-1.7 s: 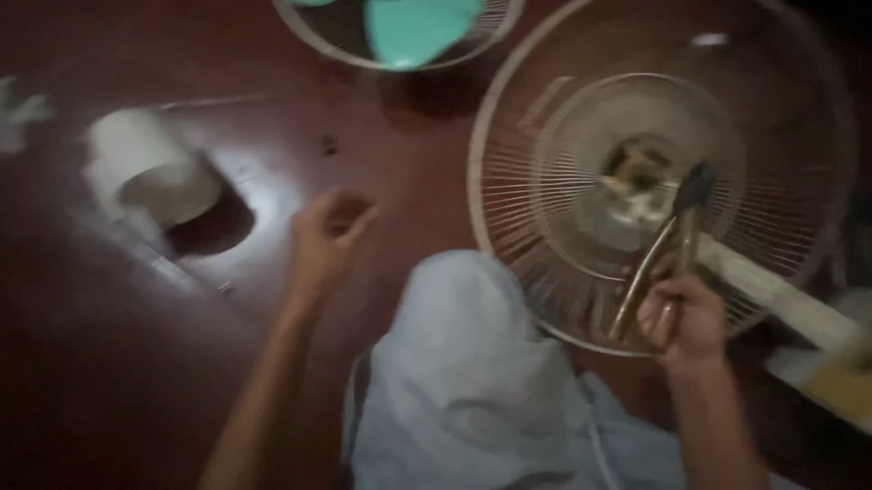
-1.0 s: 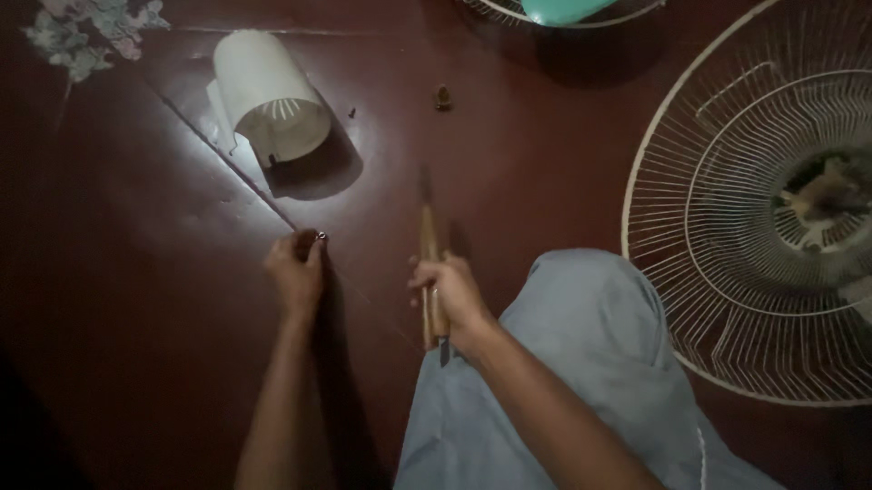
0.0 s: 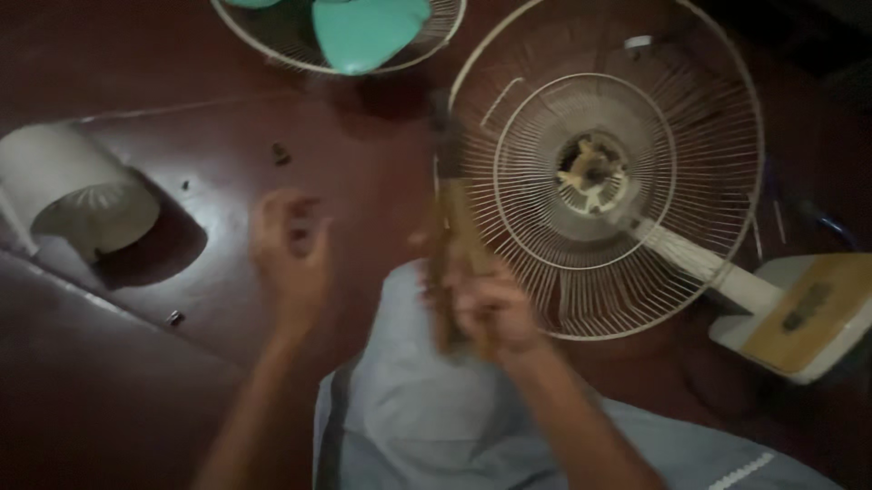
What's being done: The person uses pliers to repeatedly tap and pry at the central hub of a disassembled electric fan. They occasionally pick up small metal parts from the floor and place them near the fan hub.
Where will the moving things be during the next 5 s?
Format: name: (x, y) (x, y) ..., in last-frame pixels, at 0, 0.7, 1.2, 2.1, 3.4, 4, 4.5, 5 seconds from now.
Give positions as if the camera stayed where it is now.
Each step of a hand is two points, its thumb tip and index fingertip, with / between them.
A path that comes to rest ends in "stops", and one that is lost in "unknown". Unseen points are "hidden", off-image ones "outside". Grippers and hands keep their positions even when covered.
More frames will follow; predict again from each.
pliers with tan handles: (455, 231) (639, 270) (633, 263) (629, 264) (662, 205) (671, 191) stops
electric fan with white wire grille and yellow base: (594, 174) (614, 173) (614, 175) (610, 176) (603, 176) (602, 183) stops
left hand: (325, 224)/(312, 204) (608, 155)/(611, 133) (610, 156)/(609, 139) (607, 154)/(602, 141) (569, 147)/(589, 121) (573, 150)/(591, 127) (574, 151)/(591, 129) (574, 159)/(594, 132)
right hand: (463, 294)/(448, 271) (634, 315)/(628, 276) (630, 307)/(625, 293) (627, 305)/(622, 292) (684, 222)/(653, 218) (699, 200)/(662, 203) (713, 193)/(699, 207) (690, 175)/(682, 195)

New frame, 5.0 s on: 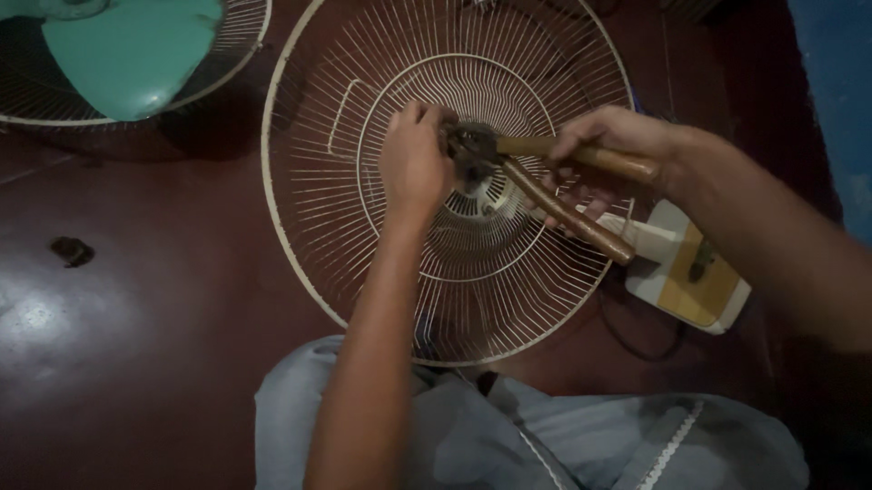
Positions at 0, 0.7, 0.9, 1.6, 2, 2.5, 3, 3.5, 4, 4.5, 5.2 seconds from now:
pliers with tan handles: (542, 166) (516, 173) (543, 198) (551, 156) (560, 154) (513, 146) (548, 127) (588, 137) (587, 207) (557, 194) (550, 132)
left hand: (438, 152)/(450, 117) (437, 147)/(449, 118) (431, 147)/(446, 115) (451, 159)/(449, 120) (450, 167)/(451, 121) (439, 147)/(453, 115) (454, 159)/(450, 116) (462, 154)/(455, 118) (467, 156)/(450, 137) (450, 151)/(443, 140) (448, 155)/(441, 133)
right hand: (560, 152)/(558, 174) (544, 219)/(558, 207) (559, 202)/(538, 203) (549, 139)/(543, 164) (526, 158)/(538, 172) (550, 180)/(552, 179) (586, 137)/(575, 104) (596, 189)/(600, 152) (578, 225)/(571, 225) (564, 204)/(542, 210) (551, 172)/(544, 148)

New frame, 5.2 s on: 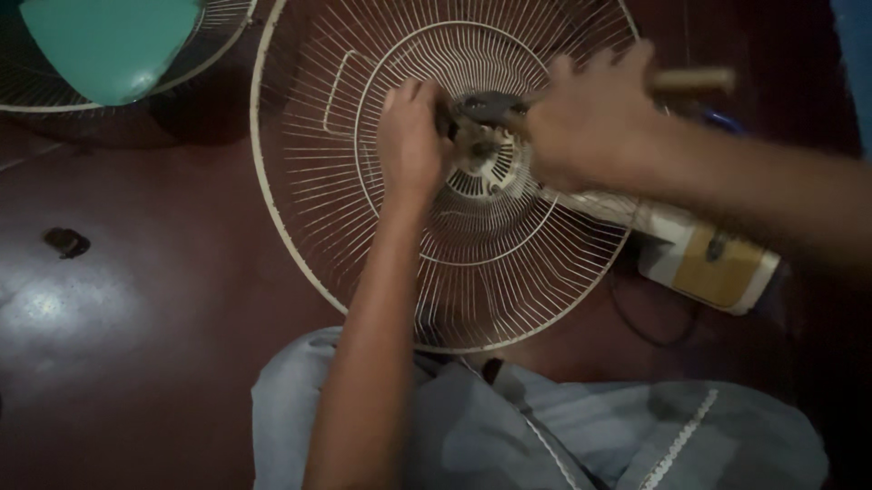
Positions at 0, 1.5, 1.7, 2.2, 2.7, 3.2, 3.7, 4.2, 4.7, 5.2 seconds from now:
pliers with tan handles: (559, 109) (540, 162) (545, 166) (550, 144) (565, 182) (561, 164) (541, 140) (581, 155) (561, 176) (547, 157)
left hand: (449, 136)/(441, 113) (432, 129)/(441, 96) (431, 130)/(439, 94) (436, 128)/(444, 96) (431, 126)/(441, 93) (433, 126)/(446, 94) (438, 129)/(442, 98) (445, 141)/(444, 99) (434, 131)/(444, 96) (433, 135)/(442, 98)
right hand: (559, 153)/(551, 126) (536, 158)/(528, 173) (548, 164)/(530, 181) (547, 167)/(570, 179) (567, 197)/(573, 208) (556, 168)/(546, 184) (534, 161)/(559, 177) (580, 167)/(591, 184) (562, 171)/(547, 185) (534, 166)/(541, 190)

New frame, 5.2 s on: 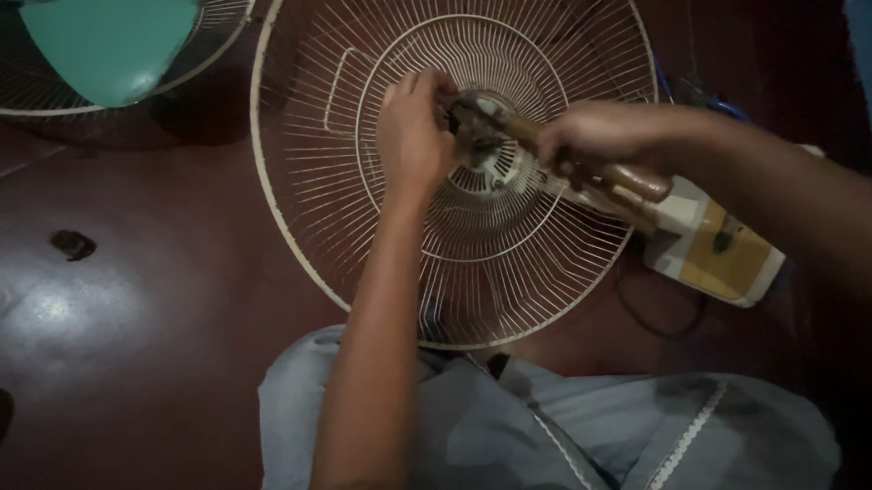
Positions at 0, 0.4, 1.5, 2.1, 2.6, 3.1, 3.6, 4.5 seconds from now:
pliers with tan handles: (552, 150) (576, 96) (540, 162) (575, 169) (556, 166) (547, 164) (545, 154) (553, 156)
right hand: (538, 160)/(546, 184) (585, 130)/(589, 102) (524, 169)/(535, 188) (571, 175)/(563, 188) (562, 157)/(551, 165) (540, 147)/(532, 172) (549, 179)/(559, 194) (565, 141)/(539, 164)

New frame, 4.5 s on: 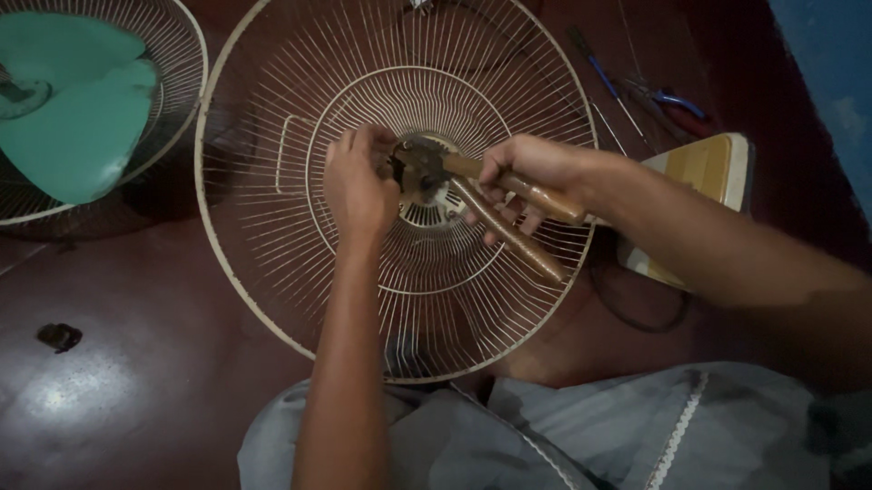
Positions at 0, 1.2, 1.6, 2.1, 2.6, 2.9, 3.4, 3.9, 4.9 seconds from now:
pliers with tan handles: (484, 191) (542, 217) (557, 250) (548, 255) stops
left hand: (379, 176)/(387, 142) (412, 171)/(401, 131) (383, 164)/(388, 154) (383, 161)/(396, 137) (380, 160)/(388, 140) (379, 166)/(388, 169) (384, 160)/(386, 163) (383, 158)/(395, 142) (385, 166)/(384, 161)
right hand: (490, 177)/(473, 199) (543, 229)/(527, 231) (564, 266)/(534, 250) (558, 270)/(528, 264) (553, 271)/(532, 268) stops

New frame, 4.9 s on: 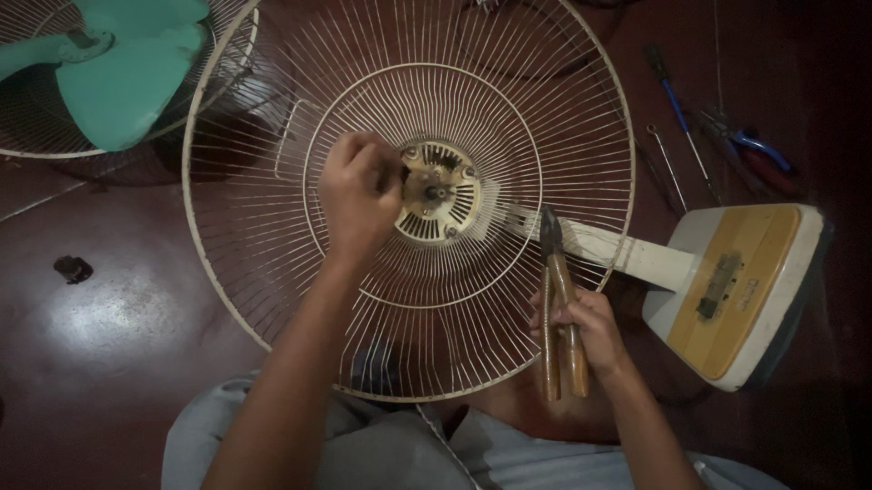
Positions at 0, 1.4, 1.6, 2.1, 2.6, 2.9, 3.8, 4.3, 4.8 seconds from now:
pliers with tan handles: (560, 297) (553, 294) (549, 298) (452, 318) outside outside outside (308, 405) (420, 338)
electric fan with white wire grille and yellow base: (433, 192) (430, 187) (425, 186) (330, 253) stops
left hand: (395, 171)/(394, 165) (453, 232)/(462, 217) (464, 226)/(469, 212) (105, 344)/(88, 327) outside outside outside (217, 271)/(186, 245) (358, 207)/(372, 176)
right hand: (560, 314)/(538, 303) (548, 310)/(532, 300) (550, 311)/(531, 301) (457, 339)/(432, 322) outside outside outside (340, 448)/(306, 416) (466, 366)/(422, 352)

